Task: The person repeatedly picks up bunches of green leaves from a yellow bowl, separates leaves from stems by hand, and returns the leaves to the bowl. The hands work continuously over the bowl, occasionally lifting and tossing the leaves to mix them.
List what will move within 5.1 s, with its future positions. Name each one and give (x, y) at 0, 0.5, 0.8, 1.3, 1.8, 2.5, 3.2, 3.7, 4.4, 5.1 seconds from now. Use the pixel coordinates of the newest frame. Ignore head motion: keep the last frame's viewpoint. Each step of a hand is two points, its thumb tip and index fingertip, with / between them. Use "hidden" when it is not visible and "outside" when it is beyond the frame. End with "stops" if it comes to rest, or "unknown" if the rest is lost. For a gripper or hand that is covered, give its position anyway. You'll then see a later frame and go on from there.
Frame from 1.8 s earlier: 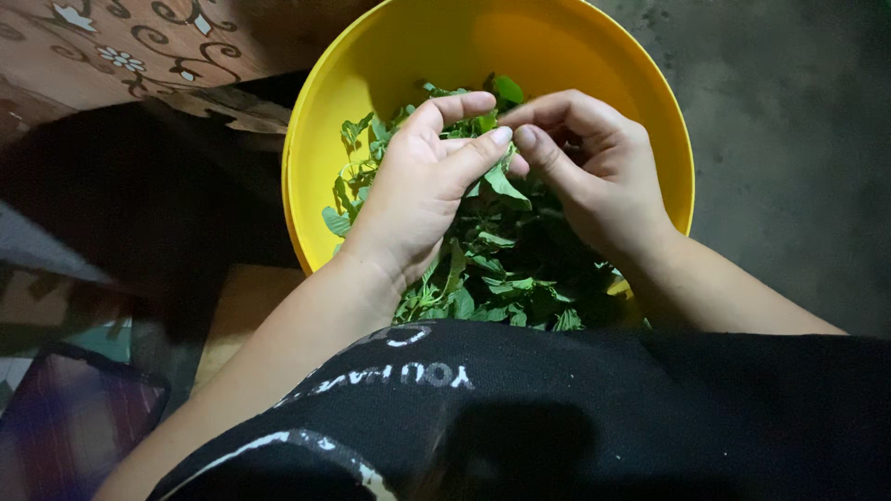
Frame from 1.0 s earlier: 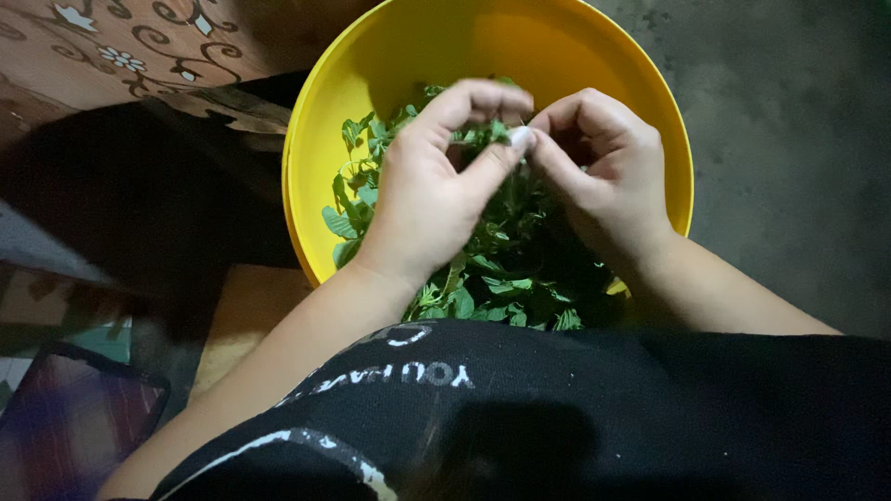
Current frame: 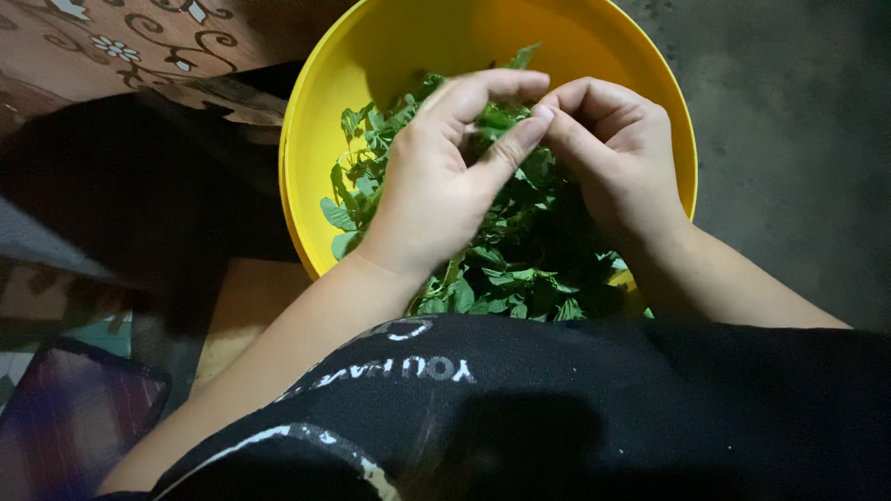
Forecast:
leafy green sprig: (507, 122) (513, 117) (510, 121) (507, 122) (512, 102) (515, 125) (509, 130) (515, 118) (514, 121) (523, 137)
left hand: (547, 132)/(538, 91) (514, 111)/(527, 132) (495, 93)/(520, 130) (490, 91)/(516, 126) (501, 92)/(511, 123) (476, 89)/(511, 110) (486, 83)/(511, 131) (510, 95)/(503, 124) (516, 100)/(500, 111) (512, 106)/(506, 131)
right hand: (545, 114)/(539, 120) (560, 101)/(553, 117) (558, 102)/(549, 115) (556, 107)/(545, 114) (539, 118)/(544, 120) (558, 107)/(545, 121) (545, 119)/(538, 128) (534, 121)/(529, 123) (530, 126)/(526, 116) (579, 110)/(572, 128)

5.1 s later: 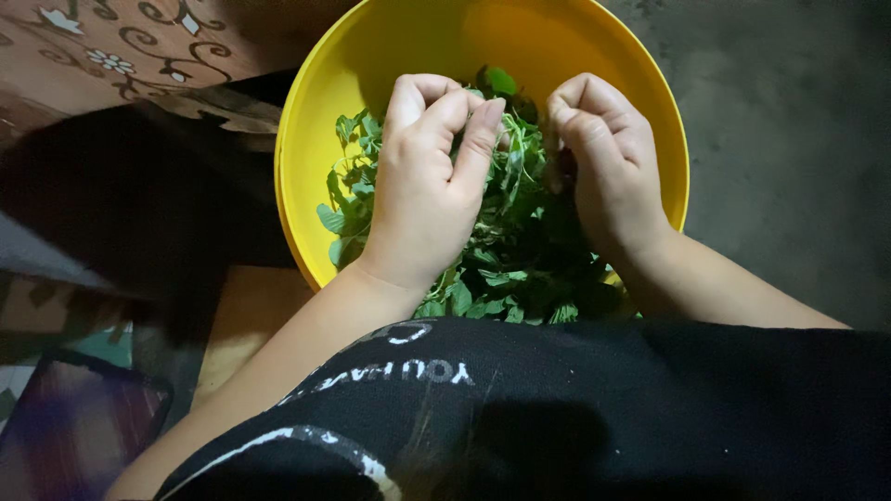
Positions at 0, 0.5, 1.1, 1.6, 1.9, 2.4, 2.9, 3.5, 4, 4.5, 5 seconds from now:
leafy green sprig: (511, 139) (512, 139) (512, 138) (517, 142) (514, 115) (511, 133) (516, 125) (514, 130) (509, 130) (511, 130) (515, 134)
left hand: (499, 109)/(495, 134) (497, 108)/(496, 137) (504, 118)/(500, 137) (510, 115)/(504, 138) (490, 100)/(490, 122) (497, 116)/(493, 137) (499, 126)/(501, 90) (505, 130)/(508, 100) (498, 134)/(498, 110) (496, 128)/(498, 109) (550, 125)/(538, 100)
right hand: (568, 110)/(561, 128) (541, 111)/(528, 105) (529, 126)/(521, 141) (535, 127)/(526, 149) (543, 132)/(538, 130) (531, 136)/(518, 126) (535, 140)/(542, 141) (534, 141)/(535, 142) (527, 141)/(533, 145) (532, 141)/(534, 147) (538, 135)/(538, 141)

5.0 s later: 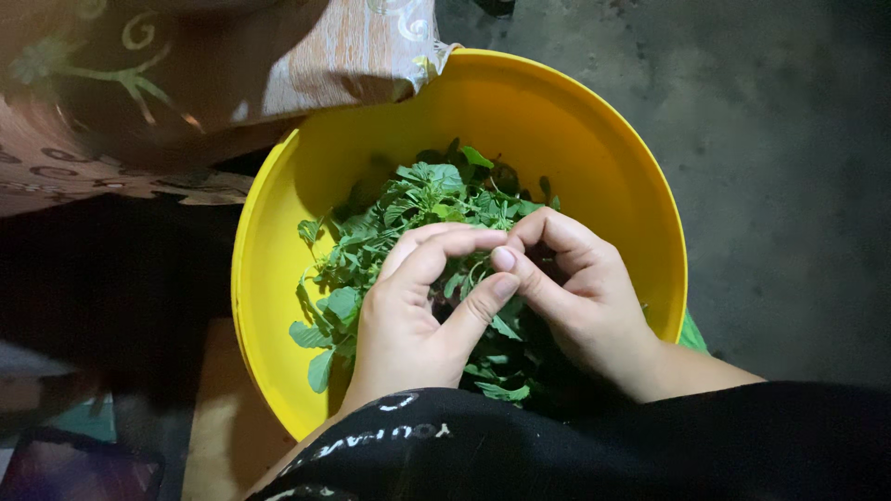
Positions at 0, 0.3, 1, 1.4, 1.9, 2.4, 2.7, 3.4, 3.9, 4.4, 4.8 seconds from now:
yellow plastic bowl: (459, 256) (459, 256) (459, 256) (459, 256) (459, 256) (459, 256) (459, 267) (452, 278) (433, 305) (414, 336) (414, 336)
leafy green sprig: (480, 269) (483, 262) (483, 262) (483, 263) (484, 260) (487, 274) (467, 283) (456, 317) (452, 309) (456, 294) (447, 292)
pile of green leaves: (461, 283) (461, 283) (461, 283) (461, 283) (461, 283) (461, 283) (473, 287) (461, 286) (446, 306) (436, 315) (436, 315)
left hand: (513, 274)/(499, 242) (493, 266)/(492, 244) (491, 270)/(490, 248) (496, 276)/(490, 246) (485, 273)/(485, 247) (484, 283)/(487, 257) (463, 288)/(467, 260) (459, 320)/(463, 294) (451, 320)/(452, 291) (440, 305)/(432, 292) (448, 296)/(443, 278)
right hand: (506, 260)/(507, 261) (505, 260)/(509, 261) (504, 260)/(508, 261) (506, 258)/(510, 261) (508, 248)/(519, 229) (518, 127)/(570, 24) (501, 169)/(538, 67) (524, 179)/(547, 70) (509, 198)/(508, 100) (470, 289)/(472, 270) (492, 306)/(469, 278)

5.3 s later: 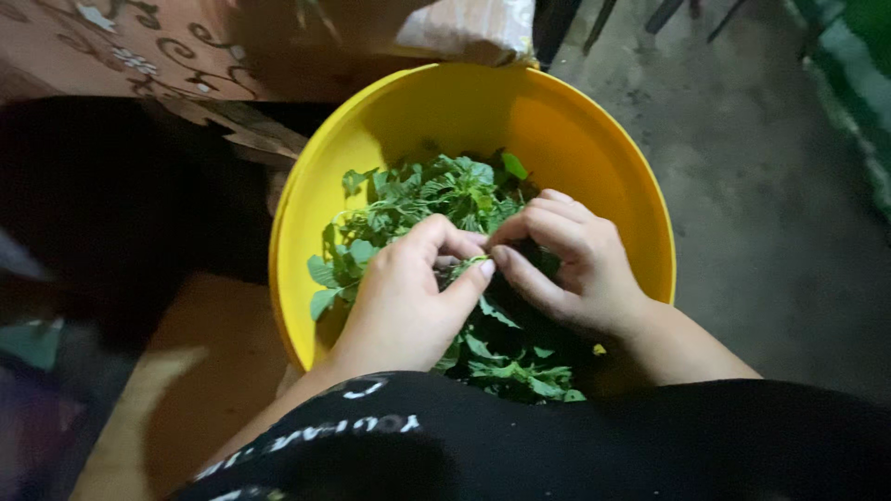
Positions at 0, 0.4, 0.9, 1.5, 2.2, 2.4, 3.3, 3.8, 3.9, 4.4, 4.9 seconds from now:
left hand: (491, 261)/(478, 253) (488, 259)/(477, 247) (500, 263)/(485, 253) (503, 260)/(486, 249) (501, 261)/(486, 252) (502, 260)/(485, 248) (509, 256)/(488, 251) (498, 259)/(482, 253) (492, 255)/(481, 239) (490, 248)/(479, 244) (498, 248)/(487, 249)
right hand: (501, 256)/(501, 245) (503, 259)/(498, 232) (509, 268)/(506, 244) (513, 269)/(509, 245) (509, 267)/(507, 244) (509, 267)/(507, 245) (509, 269)/(504, 243) (505, 266)/(507, 247) (501, 270)/(503, 245) (497, 279)/(505, 245) (501, 268)/(509, 249)

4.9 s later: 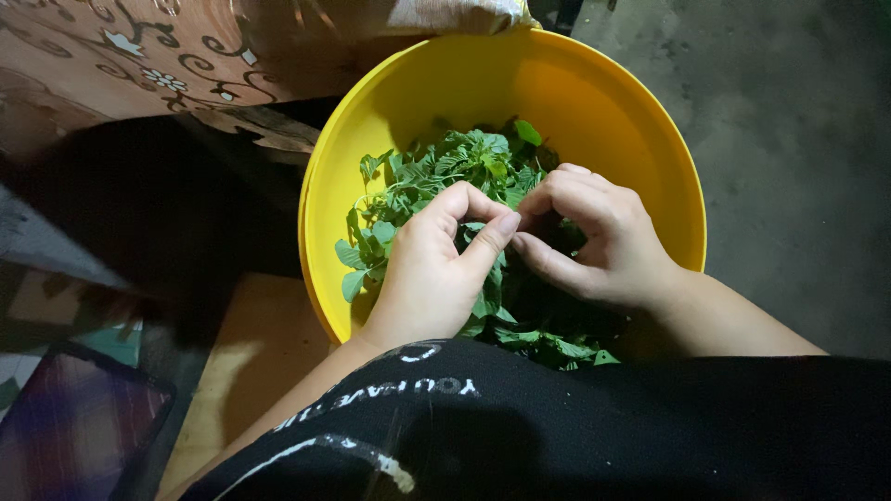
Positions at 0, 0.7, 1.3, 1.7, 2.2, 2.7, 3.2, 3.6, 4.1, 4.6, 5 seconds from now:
leafy green sprig: (493, 230) (493, 229) (493, 229) (493, 229) (494, 227) (494, 226) (493, 227) (493, 230) (493, 231) (493, 228) (512, 186)
left hand: (512, 221)/(503, 224) (512, 221)/(504, 221) (513, 223)/(504, 222) (511, 220)/(505, 220) (511, 220)/(508, 219) (514, 217)/(507, 218) (513, 220)/(507, 218) (510, 223)/(504, 222) (511, 225)/(506, 222) (524, 227)/(503, 196) (503, 201)/(493, 176)
right hand: (519, 242)/(525, 223) (519, 243)/(528, 223) (521, 244)/(528, 222) (521, 241)/(528, 222) (520, 241)/(527, 219) (520, 241)/(527, 220) (519, 240)/(526, 221) (519, 243)/(529, 222) (519, 244)/(528, 224) (525, 242)/(532, 220) (549, 199)/(561, 189)

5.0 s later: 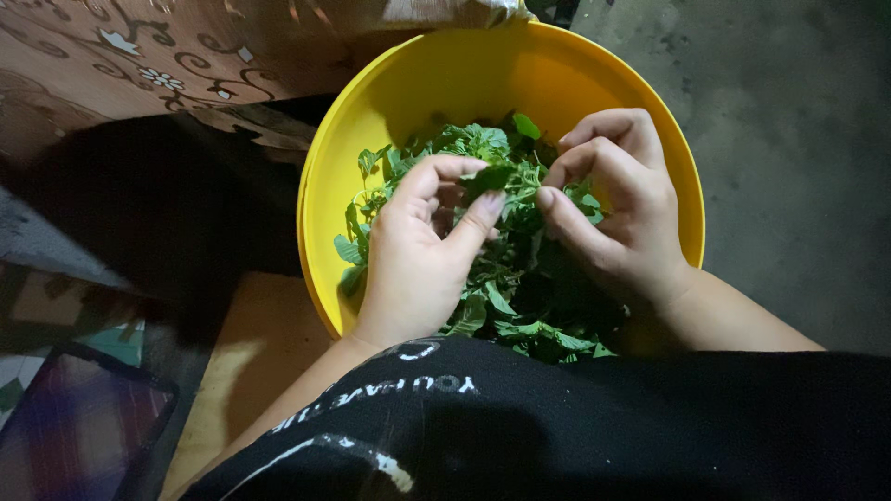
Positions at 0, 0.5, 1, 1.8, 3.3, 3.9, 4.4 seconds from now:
leafy green sprig: (510, 184) (538, 45) hidden hidden hidden hidden hidden
leafy green sprig: hidden hidden hidden (510, 139) (511, 167) (504, 189) (514, 198)
pile of green leaves: (487, 241) (498, 235) (514, 232) (516, 246) (497, 242) stops
left hand: (500, 199)/(490, 174) (531, 268)/(511, 212) (539, 284)/(529, 241) (473, 177)/(420, 113) (487, 183)/(484, 147) (528, 200)/(529, 171) (497, 176)/(521, 197)
right hand: (546, 197)/(558, 186) (537, 172)/(542, 146) (523, 195)/(518, 161) (567, 150)/(562, 142) (533, 189)/(542, 173) (546, 180)/(540, 177) (550, 176)/(545, 176)

